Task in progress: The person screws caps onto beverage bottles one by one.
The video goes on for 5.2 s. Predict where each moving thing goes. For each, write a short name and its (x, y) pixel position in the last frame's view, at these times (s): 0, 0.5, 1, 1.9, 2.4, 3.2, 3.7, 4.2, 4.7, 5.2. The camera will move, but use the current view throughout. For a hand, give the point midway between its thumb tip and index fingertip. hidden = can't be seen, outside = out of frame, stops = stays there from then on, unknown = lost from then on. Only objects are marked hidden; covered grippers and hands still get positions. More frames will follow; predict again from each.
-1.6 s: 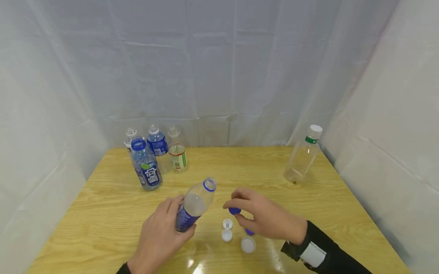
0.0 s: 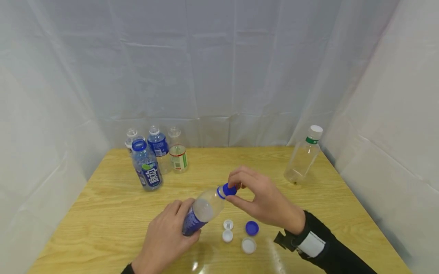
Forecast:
clear bottle with blue label: (198, 216) (199, 217) (199, 218) (201, 218) (201, 219) (201, 220) (202, 222) stops
small blue bottle cap: (230, 190) (229, 193) (231, 197) (234, 193) (234, 197) stops
left hand: (193, 214) (195, 214) (195, 216) (198, 217) (198, 217) (198, 218) (200, 220) stops
right hand: (222, 192) (219, 193) (221, 198) (224, 193) (225, 197) (225, 194) (227, 198) (227, 201) (227, 195) (229, 198)

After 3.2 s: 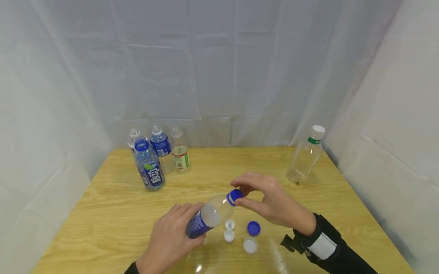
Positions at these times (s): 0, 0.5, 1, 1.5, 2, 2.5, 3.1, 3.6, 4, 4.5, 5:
small blue bottle cap: (236, 196) (237, 197) (237, 200) (238, 198) (238, 198) (239, 198) (239, 200) (240, 200) (240, 200) (243, 206) (240, 202)
right hand: (227, 194) (229, 198) (229, 201) (228, 195) (231, 198) (231, 200) (230, 199) (233, 200) (233, 203) (238, 202) (230, 202)

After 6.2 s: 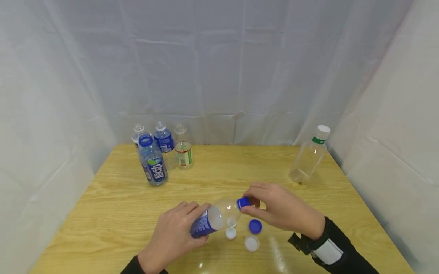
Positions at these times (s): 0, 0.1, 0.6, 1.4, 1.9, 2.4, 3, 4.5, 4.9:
clear bottle with blue label: (209, 221) (210, 221) (209, 221) (211, 220) (211, 218) (226, 207) (278, 176) (319, 173) (319, 173)
small blue bottle cap: (244, 202) (245, 202) (244, 204) (246, 200) (246, 198) (258, 182) (300, 152) (337, 146) (336, 146)
left hand: (205, 218) (205, 219) (205, 218) (207, 218) (207, 216) (211, 209) (202, 208) (198, 207) (198, 207)
right hand: (237, 206) (238, 206) (235, 206) (237, 201) (236, 199) (247, 183) (286, 152) (321, 146) (321, 146)

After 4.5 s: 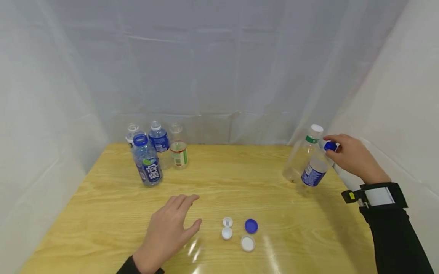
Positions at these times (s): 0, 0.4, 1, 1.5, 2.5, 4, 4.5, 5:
left hand: (195, 207) (195, 207) (195, 207) (195, 208) (196, 210) (142, 165) (111, 133) (121, 131)
right hand: (315, 146) (316, 146) (310, 142) (281, 155) (244, 192) (226, 214) stops

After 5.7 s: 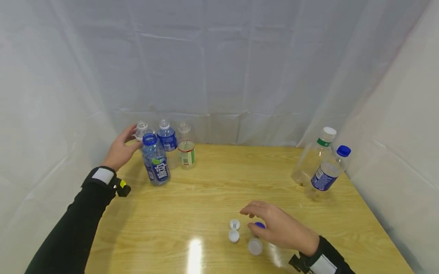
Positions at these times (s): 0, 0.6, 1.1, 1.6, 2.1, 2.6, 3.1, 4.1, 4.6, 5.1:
clear tea bottle with white and dark label: (141, 138) (140, 138) (132, 136) (109, 130) (106, 133) (132, 153) (154, 178) (190, 209) stops
left hand: (137, 132) (138, 135) (126, 130) (101, 121) (100, 123) (127, 142) (153, 164) (193, 200) stops
right hand: (237, 216) (237, 215) (239, 216) (239, 216) (239, 216) (238, 217) (239, 218) (235, 219) (232, 220) (229, 224)

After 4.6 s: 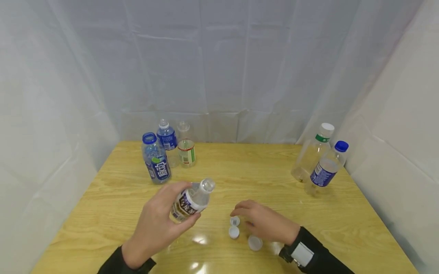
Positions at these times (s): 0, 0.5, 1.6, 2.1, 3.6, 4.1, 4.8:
clear tea bottle with white and dark label: (188, 206) (188, 207) (191, 210) (196, 214) (202, 219) stops
small white bottle cap with printed top: (235, 221) (235, 223) (240, 219) (240, 209) (230, 196) (229, 200) (228, 207)
left hand: (191, 197) (191, 198) (194, 202) (199, 206) (206, 213) (207, 214) (208, 217)
right hand: (231, 217) (229, 221) (231, 218) (229, 209) (223, 199) (220, 203) (218, 208)

